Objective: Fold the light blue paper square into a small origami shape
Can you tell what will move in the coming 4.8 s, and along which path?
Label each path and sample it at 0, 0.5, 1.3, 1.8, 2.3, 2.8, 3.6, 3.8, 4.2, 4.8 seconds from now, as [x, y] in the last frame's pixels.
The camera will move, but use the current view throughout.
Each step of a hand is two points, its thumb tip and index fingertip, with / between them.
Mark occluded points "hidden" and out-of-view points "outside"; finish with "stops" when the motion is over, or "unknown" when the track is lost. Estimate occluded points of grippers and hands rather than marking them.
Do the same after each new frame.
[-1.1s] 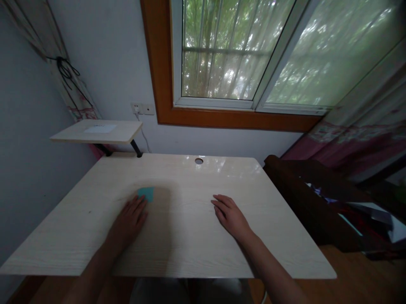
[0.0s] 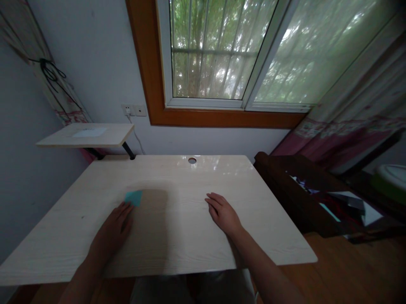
left hand: [131, 220]/[133, 207] [128, 219]/[129, 204] [172, 225]/[174, 203] [173, 222]/[174, 200] stops
right hand: [213, 207]/[205, 200] [212, 208]/[206, 201] [188, 223]/[185, 200] [178, 223]/[176, 199] unknown

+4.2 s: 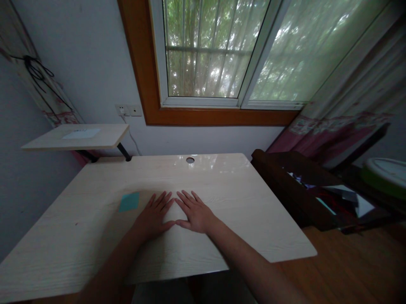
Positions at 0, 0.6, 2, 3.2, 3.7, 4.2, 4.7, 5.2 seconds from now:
light blue paper square: [129, 202] [129, 202] [129, 202] [140, 203] [167, 191] [168, 184] [169, 184] [168, 181]
left hand: [173, 223]/[175, 200] [173, 223]/[174, 201] [173, 223]/[175, 201] [139, 209]/[138, 197] [168, 197]/[167, 184] [171, 193]/[168, 174] [169, 189]/[166, 173] [164, 185]/[163, 171]

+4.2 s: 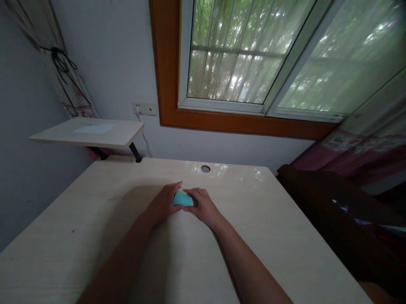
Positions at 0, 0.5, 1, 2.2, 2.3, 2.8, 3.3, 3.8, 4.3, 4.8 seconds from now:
light blue paper square: [183, 198] [184, 198] [182, 195] [185, 193] [185, 193] [186, 193] [186, 193] [190, 189] [186, 192] [187, 200]
left hand: [183, 208]/[183, 184] [181, 203]/[181, 182] [176, 197]/[177, 181] [177, 195]/[176, 181] [177, 195]/[177, 182] [177, 195]/[178, 189] [176, 194]/[178, 188] [173, 190]/[175, 184] [179, 197]/[179, 182] [178, 193]/[179, 186]
right hand: [184, 210]/[185, 191] [190, 204]/[186, 189] [191, 203]/[187, 190] [195, 193]/[193, 196] [195, 193]/[193, 195] [196, 192]/[194, 196] [198, 193]/[196, 196] [201, 189]/[198, 193] [200, 192]/[199, 197] [196, 195]/[196, 201]

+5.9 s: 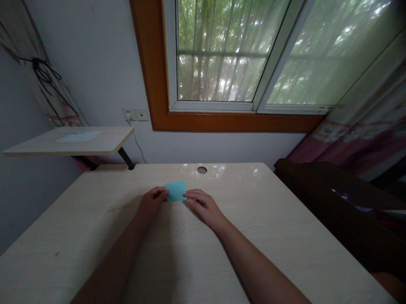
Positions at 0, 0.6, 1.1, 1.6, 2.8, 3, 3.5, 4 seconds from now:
light blue paper square: [176, 191] [182, 206] [175, 192] [181, 196] stops
left hand: [168, 192]/[168, 194] [174, 200]/[175, 201] [169, 194]/[167, 198] [173, 197]/[171, 203] [173, 197]/[172, 203] [172, 197]/[172, 202] [171, 195]/[173, 197] [172, 196]/[172, 197]
right hand: [190, 200]/[184, 196] [193, 197]/[191, 203] [191, 196]/[189, 195] [190, 199]/[190, 203] stops

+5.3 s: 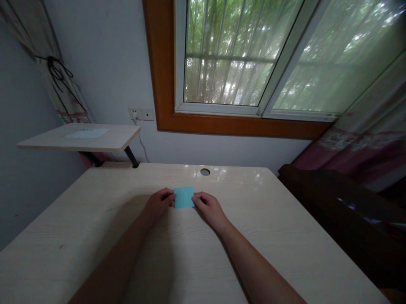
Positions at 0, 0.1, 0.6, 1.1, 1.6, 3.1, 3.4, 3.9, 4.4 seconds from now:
left hand: [175, 195]/[175, 198] [175, 196]/[175, 198] [175, 196]/[175, 197] [175, 197]/[175, 198] [174, 197]/[175, 198] [174, 202]/[181, 194] [176, 204]/[182, 198] [176, 201]/[179, 195] [179, 202]/[182, 194]
right hand: [194, 198]/[194, 203] [194, 198]/[194, 203] [194, 199]/[193, 202] [195, 199]/[194, 203] [195, 200]/[193, 203] [196, 196]/[192, 196] [196, 196]/[191, 196] [200, 194]/[194, 189] [193, 202]/[189, 196]

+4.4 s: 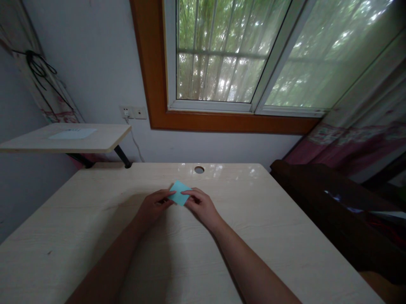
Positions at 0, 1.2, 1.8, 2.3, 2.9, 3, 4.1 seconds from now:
light blue paper square: [180, 193] [177, 199] [179, 200] [179, 201] [179, 202] stops
left hand: [172, 202]/[175, 194] [175, 208]/[172, 198] [175, 206]/[175, 203] [175, 205]/[175, 204] stops
right hand: [185, 201]/[182, 195] [185, 201]/[187, 202] [185, 202]/[186, 198] [184, 202]/[182, 199] [184, 201]/[184, 202] stops

